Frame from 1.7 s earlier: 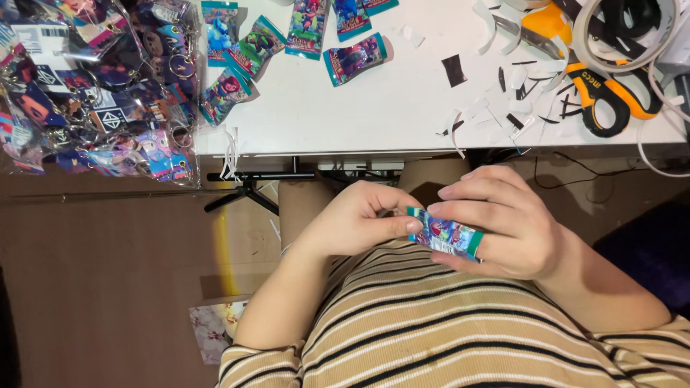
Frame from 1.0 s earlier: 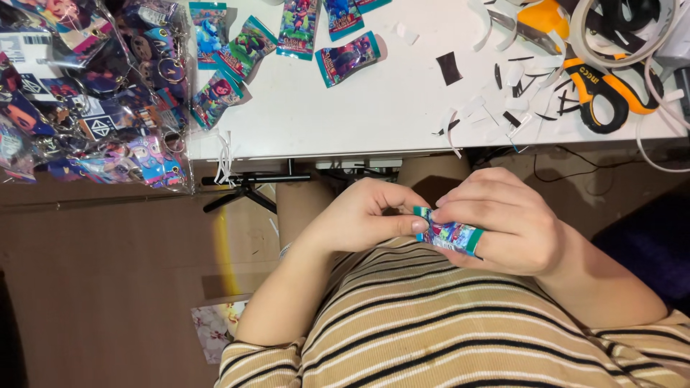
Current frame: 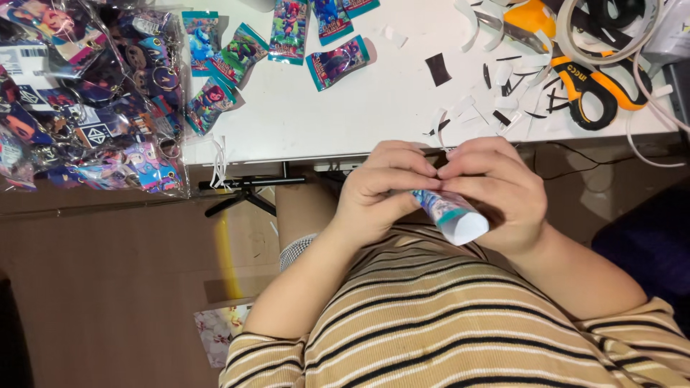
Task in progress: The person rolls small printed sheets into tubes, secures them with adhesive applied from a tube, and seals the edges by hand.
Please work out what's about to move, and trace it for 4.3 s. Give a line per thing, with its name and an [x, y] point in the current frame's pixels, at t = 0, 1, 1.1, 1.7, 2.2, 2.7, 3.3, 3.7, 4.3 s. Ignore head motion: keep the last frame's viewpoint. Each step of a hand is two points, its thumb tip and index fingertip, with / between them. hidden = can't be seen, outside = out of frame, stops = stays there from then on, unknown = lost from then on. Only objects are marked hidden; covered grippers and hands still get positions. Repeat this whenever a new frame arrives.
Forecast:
teal-edged printed paper packet: [448, 213] [434, 199] [423, 181] [437, 195] [434, 194] [392, 133] [368, 108] stops
small black tape piece: [438, 69] [438, 69] [438, 69] [438, 69] [438, 69] [438, 69] [441, 131] [435, 165] [435, 163]
left hand: [428, 205]/[434, 185] [416, 201]/[419, 196] [407, 202]/[409, 197] [415, 193]/[419, 193] [413, 192]/[414, 191] [368, 138]/[369, 132] [416, 144]/[412, 131] [434, 175]/[429, 169] [418, 173]/[425, 163]
right hand: [428, 203]/[442, 189] [420, 201]/[432, 193] [430, 215]/[442, 172] [417, 207]/[441, 210] [418, 200]/[427, 194] [445, 86]/[454, 72] [459, 122]/[458, 125] [437, 165]/[439, 170] [444, 165]/[451, 158]

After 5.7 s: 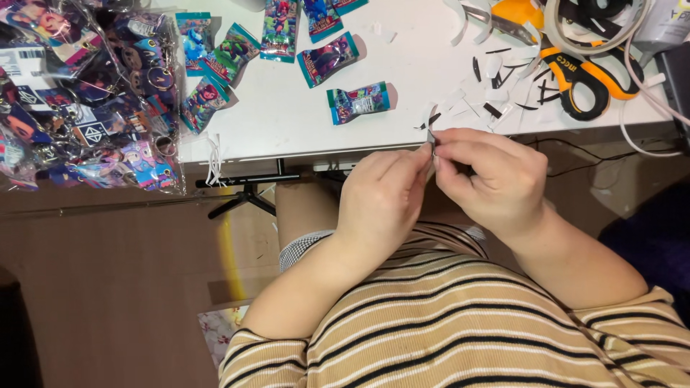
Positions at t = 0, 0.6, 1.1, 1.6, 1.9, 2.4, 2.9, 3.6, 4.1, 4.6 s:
teal-edged printed paper packet: [358, 102] [358, 102] [358, 102] [358, 102] [358, 102] [386, 141] [395, 151] [386, 148] stops
small black tape piece: [432, 144] [432, 147] [406, 124] [431, 136] [450, 119] [434, 153] hidden hidden hidden hidden
left hand: [426, 162]/[428, 155] [425, 166]/[430, 159] [386, 141]/[388, 128] [413, 148]/[414, 132] [356, 130]/[352, 76] [392, 142]/[371, 124] [411, 155]/[381, 137] [407, 155]/[374, 136] [402, 156]/[371, 135] [402, 151]/[370, 135]
right hand: [438, 149]/[436, 151] [442, 149]/[446, 154] [488, 95]/[488, 79] [445, 135]/[446, 124] [462, 121]/[472, 113] [446, 149]/[455, 150] [408, 164]/[410, 160] [413, 176]/[403, 164] [419, 189]/[398, 159] [408, 210]/[400, 176]

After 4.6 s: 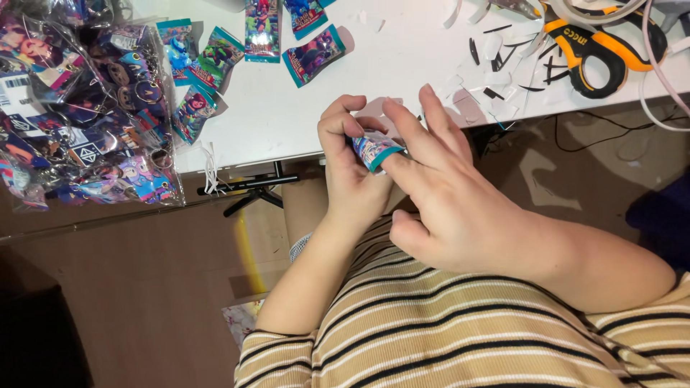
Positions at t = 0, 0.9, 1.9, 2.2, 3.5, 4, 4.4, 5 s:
teal-edged printed paper packet: [376, 150] [415, 163] [396, 196] [403, 198] [412, 181] [423, 211] [422, 236] [425, 192]
left hand: [396, 150]/[359, 136] [399, 184]/[394, 172] [377, 178]/[394, 168] [387, 181]/[397, 168] [390, 195]/[394, 189] [399, 205]/[409, 192] [400, 219]/[409, 207] [402, 194]/[402, 191]
right hand: [404, 213]/[393, 178] [414, 184]/[395, 164] [432, 218]/[429, 150] [403, 211]/[404, 159] [417, 226]/[404, 166] [401, 221]/[399, 186] [402, 232]/[396, 212] [419, 214]/[434, 188]

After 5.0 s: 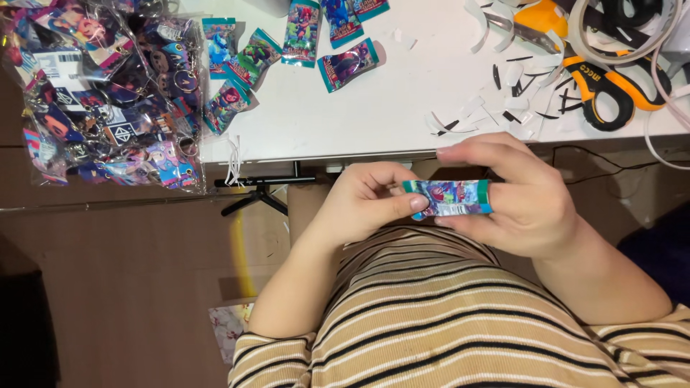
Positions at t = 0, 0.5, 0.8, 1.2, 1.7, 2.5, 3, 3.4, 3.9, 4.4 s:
teal-edged printed paper packet: [448, 198] [462, 185] [460, 195] [450, 196] [437, 228] [450, 229] [427, 177] [435, 186] [446, 205] [442, 209]
left hand: [422, 200]/[421, 198] [435, 211]/[434, 173] [431, 216]/[431, 182] [427, 207]/[419, 186] [423, 199]/[426, 200] [426, 210]/[429, 205] [416, 206]/[421, 199] [415, 203]/[418, 202] [424, 205]/[425, 212] [422, 210]/[423, 216]
right hand: [440, 219]/[455, 197] [452, 203]/[451, 179] [450, 212]/[452, 191] [457, 213]/[482, 191] [448, 193]/[442, 189] [446, 207]/[441, 200] [441, 215]/[444, 166] [447, 212]/[476, 167] [446, 226]/[443, 195] [449, 227]/[445, 203]

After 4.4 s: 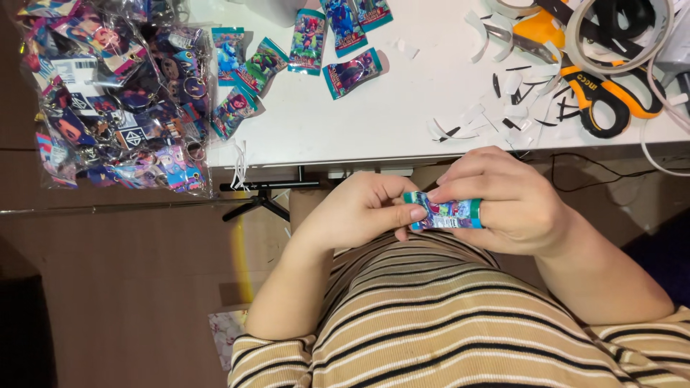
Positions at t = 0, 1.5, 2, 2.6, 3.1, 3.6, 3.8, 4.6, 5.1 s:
teal-edged printed paper packet: [443, 212] [455, 224] [441, 201] [365, 158] [395, 175] [409, 168] [419, 172] [434, 186] [436, 186]
white adhesive tube: [677, 44] [677, 44] [677, 44] [677, 44] [655, 30] [633, 17] [603, 71] [576, 110] [573, 109]
left hand: [424, 213]/[424, 219] [426, 208]/[423, 206] [422, 198]/[420, 192] [390, 168]/[366, 146] [423, 185]/[384, 156] [427, 186]/[406, 151] [437, 187]/[425, 144] [454, 204]/[452, 173] [456, 206]/[456, 176]
right hand: [450, 230]/[447, 206] [440, 194]/[445, 202] [431, 189]/[442, 194] [546, 65]/[553, 52] unknown

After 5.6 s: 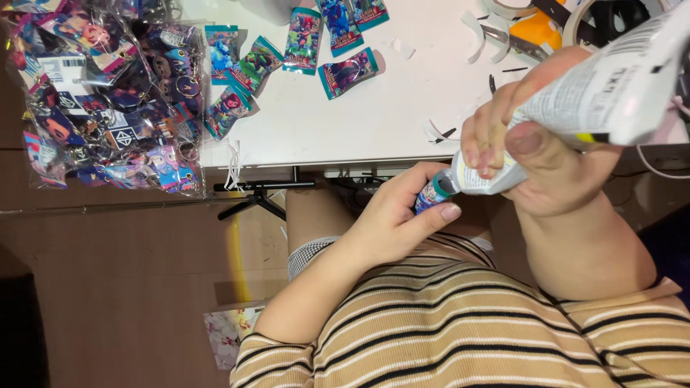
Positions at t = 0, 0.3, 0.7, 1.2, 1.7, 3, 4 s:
teal-edged printed paper packet: [434, 191] [438, 197] [453, 195] [447, 185] [450, 186] [459, 172] [454, 180]
white adhesive tube: [571, 113] [577, 115] [596, 140] [605, 177] [603, 177] [607, 136] [600, 117]
left hand: [454, 209]/[455, 177] [451, 214]/[459, 178] [458, 218]/[461, 170] [443, 185]/[442, 161] [444, 183]/[442, 162] [453, 182]/[445, 154] [468, 203]/[456, 158]
right hand: [518, 136]/[526, 103] [518, 138]/[528, 105] [566, 165]/[545, 163] [622, 205]/[587, 171] [611, 201]/[579, 187] [559, 143]/[584, 133] [543, 122]/[598, 86]

